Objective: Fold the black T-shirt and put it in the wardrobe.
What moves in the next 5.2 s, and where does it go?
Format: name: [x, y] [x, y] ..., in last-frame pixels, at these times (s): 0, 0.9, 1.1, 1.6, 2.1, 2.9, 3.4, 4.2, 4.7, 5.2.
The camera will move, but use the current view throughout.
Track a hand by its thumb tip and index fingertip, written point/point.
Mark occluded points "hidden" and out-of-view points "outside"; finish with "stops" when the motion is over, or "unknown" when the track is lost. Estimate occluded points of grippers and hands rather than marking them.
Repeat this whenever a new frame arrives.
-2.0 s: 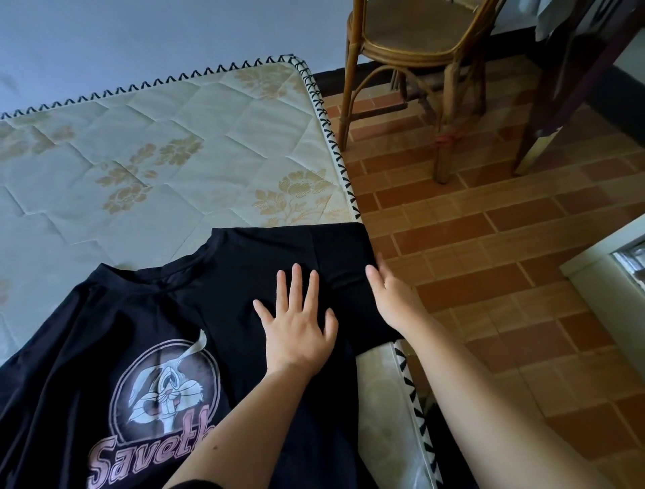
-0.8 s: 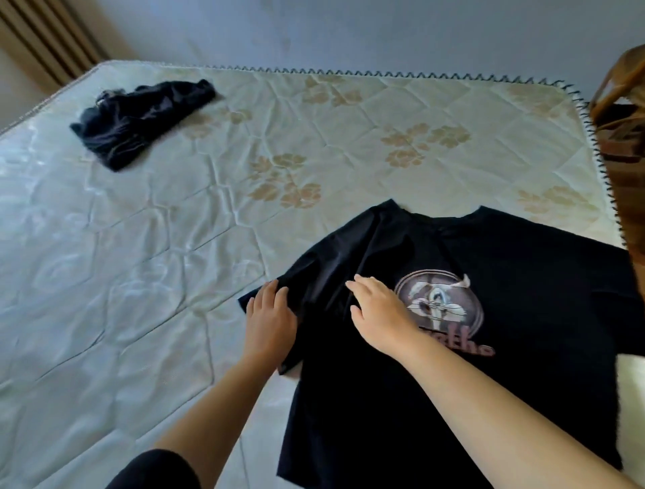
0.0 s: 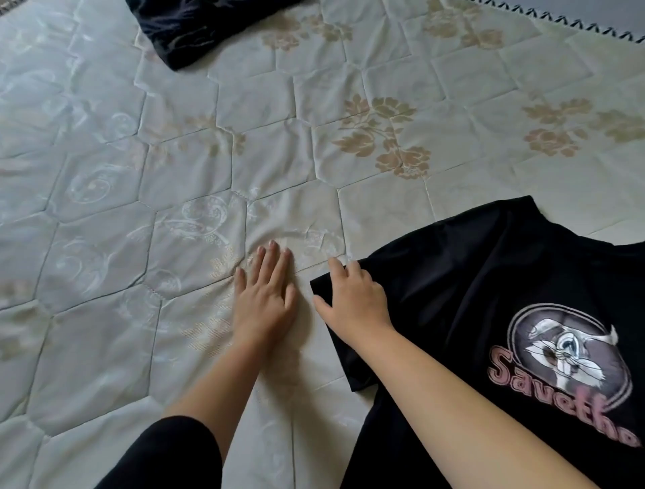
black T-shirt with cartoon rabbit print: [549, 388] [526, 315] [523, 310] [518, 310] [515, 321] [513, 319] [560, 373] [545, 405] stops
left hand: [290, 284]/[283, 243] [298, 249]/[289, 212] [297, 249]/[290, 214] [298, 248]/[290, 212] [301, 259]/[290, 217] [297, 258]/[288, 214] [298, 251]/[292, 215] [454, 405]/[446, 367] outside/[454, 431] outside
right hand: [315, 289]/[332, 256] [325, 158]/[327, 163] [324, 168]/[326, 172] [299, 188]/[310, 177] [305, 207]/[316, 198] [296, 198]/[306, 198] [353, 230]/[341, 220] [567, 443]/[572, 389] outside/[580, 484] outside

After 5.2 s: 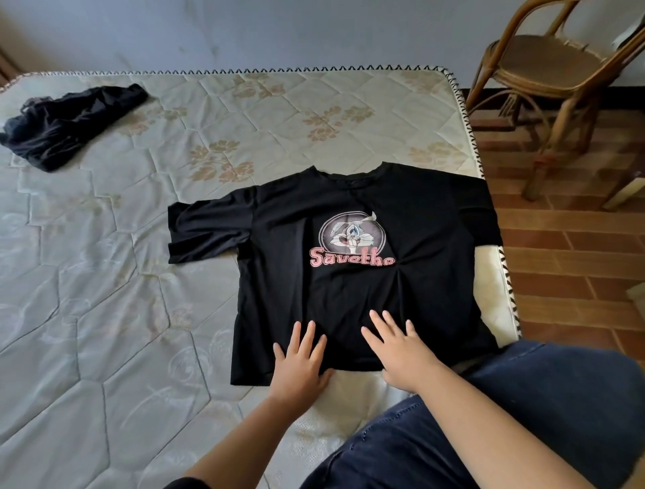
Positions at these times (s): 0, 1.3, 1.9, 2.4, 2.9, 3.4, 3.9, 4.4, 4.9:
left hand: [323, 383]/[313, 356] [340, 388]/[350, 373] [367, 355]/[359, 370] [334, 381]/[348, 360] [332, 351]/[338, 351] [265, 366]/[285, 353] [241, 391]/[250, 369] [258, 371]/[256, 358] [242, 404]/[259, 378]
right hand: [388, 360]/[363, 320] [415, 362]/[405, 337] [411, 349]/[401, 343] [423, 342]/[404, 316] [441, 337]/[426, 326] [442, 338]/[431, 328] [445, 345]/[436, 331] [448, 344]/[441, 326] [444, 351]/[435, 321]

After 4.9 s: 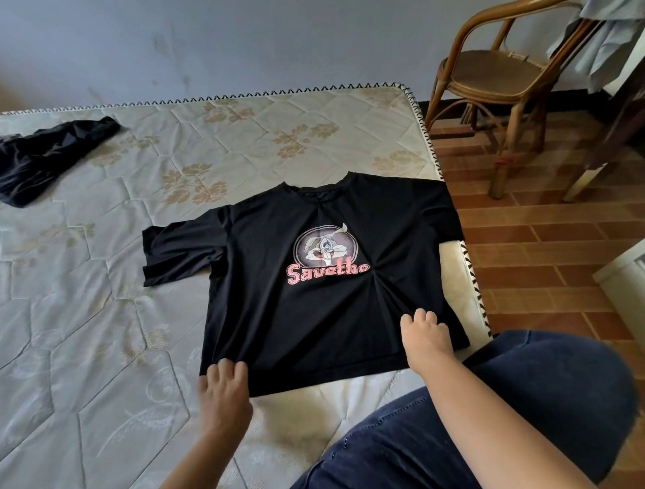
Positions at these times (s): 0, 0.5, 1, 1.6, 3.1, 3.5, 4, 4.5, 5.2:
black T-shirt with cartoon rabbit print: [329, 280] [328, 283] [329, 281] [329, 280] [304, 259] [298, 253] [309, 260] [325, 269] [332, 270]
left hand: [222, 419]/[238, 390] [365, 411]/[354, 377] [343, 386]/[352, 361] [309, 322]/[319, 318] [202, 297]/[194, 288] [203, 297]/[194, 283] [199, 301]/[191, 278] stops
right hand: [415, 345]/[406, 317] [436, 330]/[423, 314] [439, 331]/[433, 322] [411, 317]/[405, 314] [168, 288]/[172, 274] [163, 295]/[156, 283] [253, 213]/[251, 210] [277, 238]/[274, 233] [284, 217]/[283, 220]

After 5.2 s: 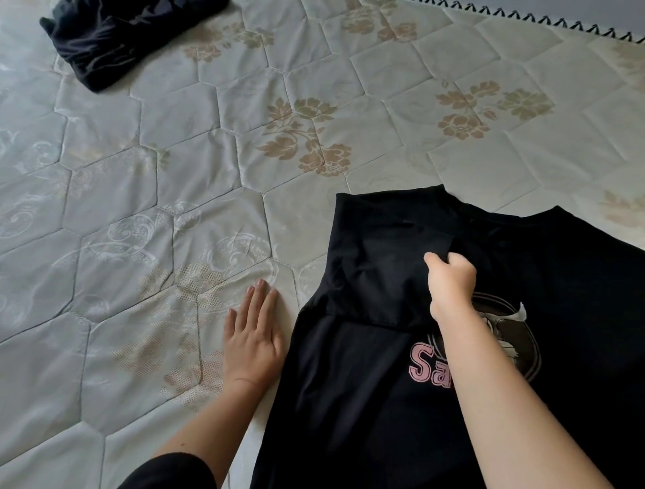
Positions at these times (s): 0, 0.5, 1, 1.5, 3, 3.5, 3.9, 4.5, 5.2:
black T-shirt with cartoon rabbit print: [479, 373] [481, 381] [478, 378] [478, 385] [478, 385] [478, 385] [478, 385] [478, 385] [490, 387]
left hand: [273, 328]/[271, 289] [274, 326]/[270, 288] [273, 327]/[270, 289] [273, 325]/[270, 288] [275, 330]/[272, 289] [278, 325]/[273, 287] [358, 353]/[362, 320] [546, 393]/[528, 352] [539, 394]/[534, 348]
right hand: [431, 253]/[430, 260] [423, 281]/[432, 290] [432, 314]/[436, 317] [328, 301]/[322, 269] [395, 260]/[413, 229] [462, 368]/[472, 334] [565, 446]/[588, 406] outside outside

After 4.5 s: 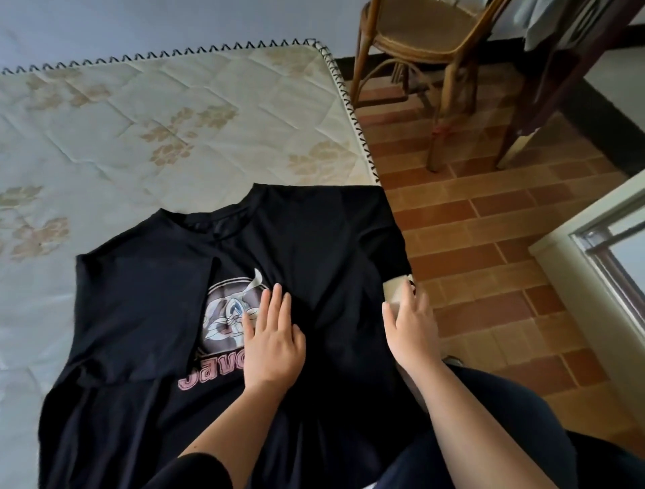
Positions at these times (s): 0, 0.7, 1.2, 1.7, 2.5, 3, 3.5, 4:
left hand: [293, 326]/[285, 301] [292, 330]/[283, 297] [292, 330]/[283, 298] [295, 334]/[283, 298] [237, 281]/[242, 269] [270, 288]/[252, 259] [267, 291]/[254, 266] [261, 290]/[252, 264]
right hand: [385, 300]/[408, 274] [426, 242]/[406, 242] [406, 220]/[413, 209] [332, 334]/[303, 305] [305, 296]/[298, 276] [276, 272]/[275, 247] [302, 214]/[310, 184] [308, 222]/[305, 196]

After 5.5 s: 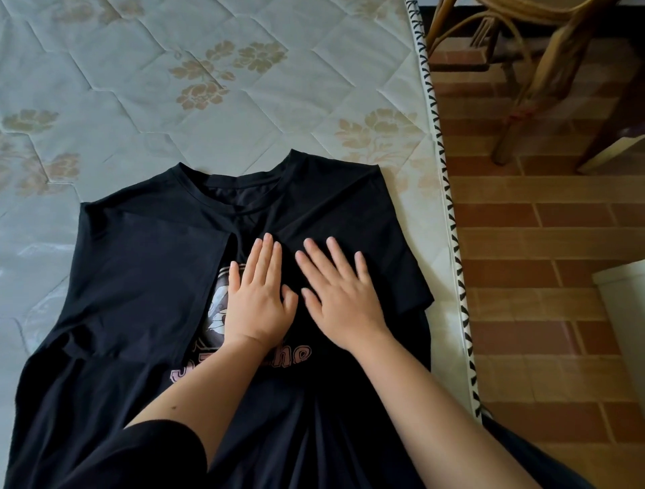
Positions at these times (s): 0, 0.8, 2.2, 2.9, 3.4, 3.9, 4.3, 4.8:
black T-shirt with cartoon rabbit print: [242, 358] [242, 358] [242, 358] [255, 369] [307, 347] [307, 347] [319, 340] [322, 334]
left hand: [286, 286]/[275, 242] [289, 279]/[273, 240] [107, 384]/[98, 352] [72, 375]/[79, 323] [254, 395]/[262, 357] [152, 321]/[152, 291] [132, 321]/[138, 273] [148, 322]/[149, 284]
right hand: [309, 291]/[307, 262] [281, 277]/[274, 248] [211, 369]/[203, 337] [157, 353]/[158, 325] [245, 346]/[253, 351] [260, 331]/[273, 314] [239, 259]/[252, 249] [215, 209]/[230, 222]

